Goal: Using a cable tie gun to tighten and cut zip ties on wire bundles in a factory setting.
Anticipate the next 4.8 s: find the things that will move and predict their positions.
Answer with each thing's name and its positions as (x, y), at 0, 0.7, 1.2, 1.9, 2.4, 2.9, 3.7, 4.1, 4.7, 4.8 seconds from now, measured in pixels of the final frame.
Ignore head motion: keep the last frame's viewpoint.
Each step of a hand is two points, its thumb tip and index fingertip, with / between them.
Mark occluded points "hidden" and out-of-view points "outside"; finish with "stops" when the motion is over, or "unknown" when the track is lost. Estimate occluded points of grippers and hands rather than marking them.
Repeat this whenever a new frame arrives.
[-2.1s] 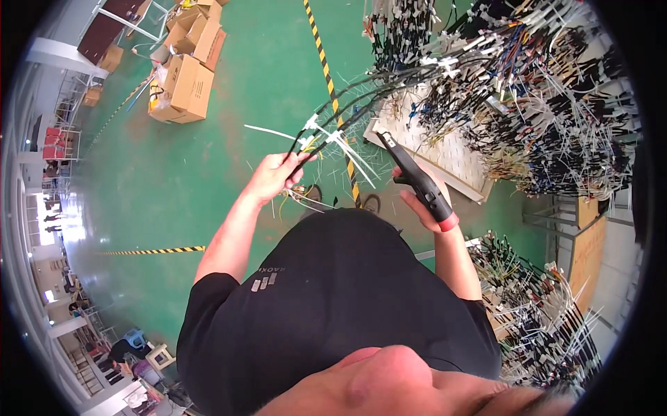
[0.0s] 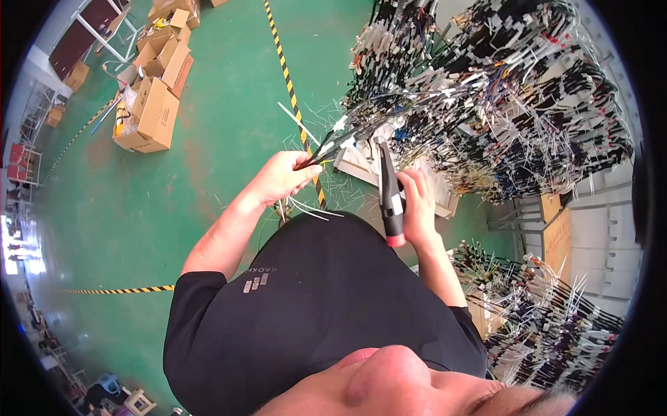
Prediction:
black and red cable tie gun: (391, 196) (416, 186) (402, 191) (401, 200) (393, 213) (393, 197) (413, 185) (402, 196) (384, 205) (372, 209)
wire harness with white zip ties: (342, 137) (339, 138) (345, 141) (346, 145) (346, 153) (340, 133) (344, 133) (345, 134) (339, 119) (342, 114)
left hand: (321, 168)/(314, 177) (320, 162)/(321, 172) (318, 167)/(314, 174) (321, 171)/(321, 185) (319, 180)/(317, 193) (313, 158)/(311, 174) (317, 158)/(316, 174) (318, 160)/(315, 178) (326, 170)/(312, 164) (334, 175)/(318, 159)
right hand: (398, 195)/(400, 175) (403, 199)/(398, 177) (392, 209)/(384, 186) (391, 218)/(380, 197) (378, 212)/(384, 209) (396, 195)/(395, 175) (403, 189)/(408, 168) (406, 185)/(408, 165) (388, 205)/(384, 185) (382, 204)/(373, 186)

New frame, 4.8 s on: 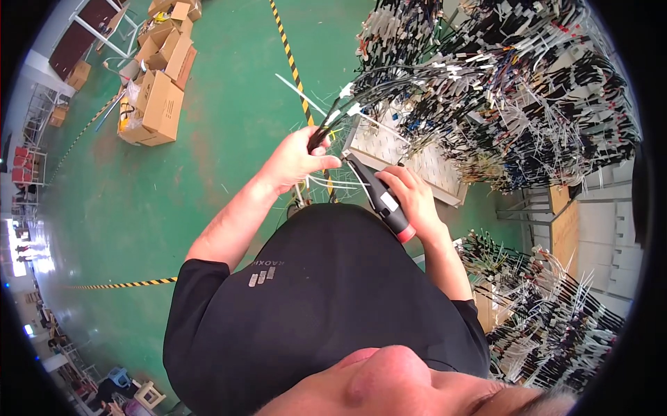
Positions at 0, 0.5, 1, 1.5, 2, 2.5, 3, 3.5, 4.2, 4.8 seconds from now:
black and red cable tie gun: (380, 199) (414, 180) (410, 181) (402, 189) (392, 187) (413, 178) (427, 189) (394, 190) (382, 193) (374, 190)
wire harness with white zip ties: (348, 102) (352, 112) (355, 119) (356, 125) (362, 116) (366, 128) (377, 140) (351, 137) (350, 135) (347, 127)
left hand: (342, 164)/(325, 148) (326, 146)/(328, 150) (325, 150)/(329, 158) (329, 159)/(329, 173) (338, 155)/(335, 158) (327, 148)/(349, 159) (352, 175)/(353, 184) (319, 154)/(321, 146) (322, 153)/(323, 147) (317, 147)/(320, 140)
right hand: (391, 193)/(382, 175) (400, 193)/(400, 168) (397, 195)/(391, 172) (384, 202)/(388, 192) (392, 184)/(390, 164) (391, 194)/(387, 172) (404, 207)/(401, 181) (378, 208)/(376, 189) (363, 205)/(365, 189) (356, 196)/(362, 190)

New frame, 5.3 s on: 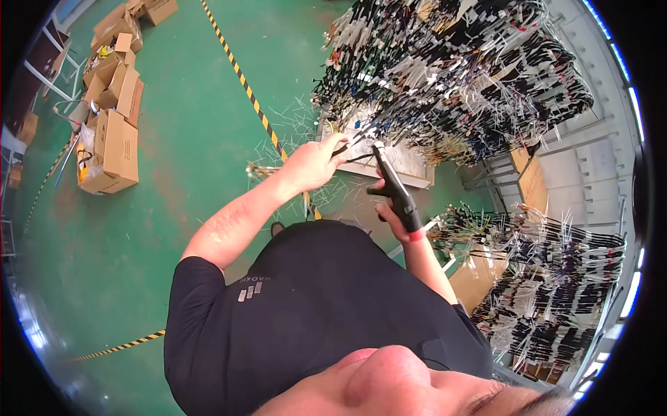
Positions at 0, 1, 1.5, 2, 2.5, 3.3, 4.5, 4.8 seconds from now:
black and red cable tie gun: (397, 191) (381, 198) (397, 194) (381, 215) (378, 214) (398, 192) (401, 199) (411, 182)
wire harness with white zip ties: (361, 139) (338, 145) (351, 137) (346, 131) (353, 131) (358, 146) stops
left hand: (341, 157)/(342, 142) (306, 201)/(308, 206) (317, 193)/(318, 206) (349, 196)/(329, 190) (358, 199)/(339, 190) (328, 191)/(326, 196) (329, 192)/(329, 197) (328, 187)/(334, 195)
right hand: (374, 206)/(378, 181) (377, 192)/(370, 175) (387, 208)/(382, 189) (384, 208)/(376, 195) (382, 204)/(374, 191) (390, 207)/(381, 192) (390, 210)/(390, 194) (399, 198)/(397, 179)

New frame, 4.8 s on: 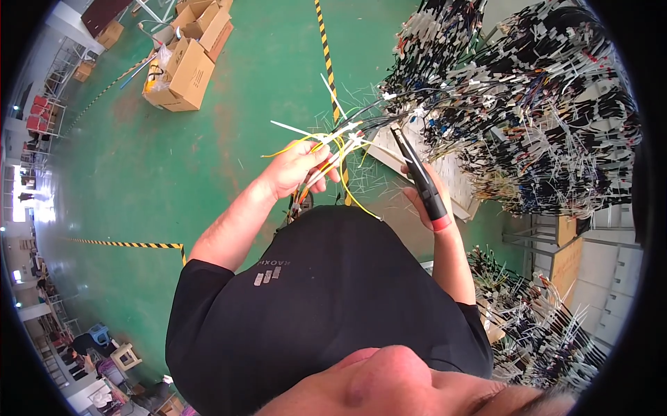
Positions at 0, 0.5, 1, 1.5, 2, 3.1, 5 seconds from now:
black and red cable tie gun: (422, 180) (394, 199) (430, 192) (426, 181) (414, 193) (398, 206) (412, 195)
wire harness with white zip ties: (370, 119) (370, 117) (372, 119) (377, 134) (377, 134) (374, 134) (380, 141)
left hand: (327, 147)/(333, 159) (352, 170)/(346, 159) (339, 152)/(347, 155) (342, 163)/(341, 167) (341, 170)/(331, 169) (346, 165)/(339, 162) (342, 164)/(330, 166)
right hand: (403, 192)/(408, 170) (398, 198)/(392, 179) (411, 201)/(411, 180) (412, 199)/(407, 180) (400, 216)/(395, 194) (395, 206)/(394, 189) (402, 212)/(397, 191)

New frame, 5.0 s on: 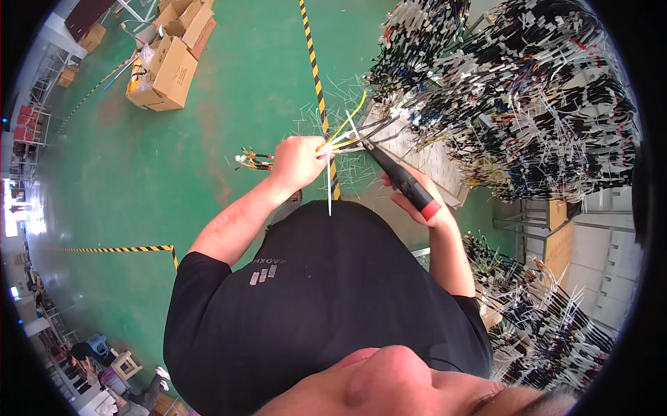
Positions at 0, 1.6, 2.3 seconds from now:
black and red cable tie gun: (404, 182) (398, 196) (407, 196)
wire harness with white zip ties: (370, 129) (380, 132) (385, 126)
left hand: (332, 153)/(319, 156) (336, 155)/(335, 153) (330, 163)/(356, 155)
right hand: (395, 199)/(389, 178) (377, 200)/(387, 201) (405, 198)/(409, 178)

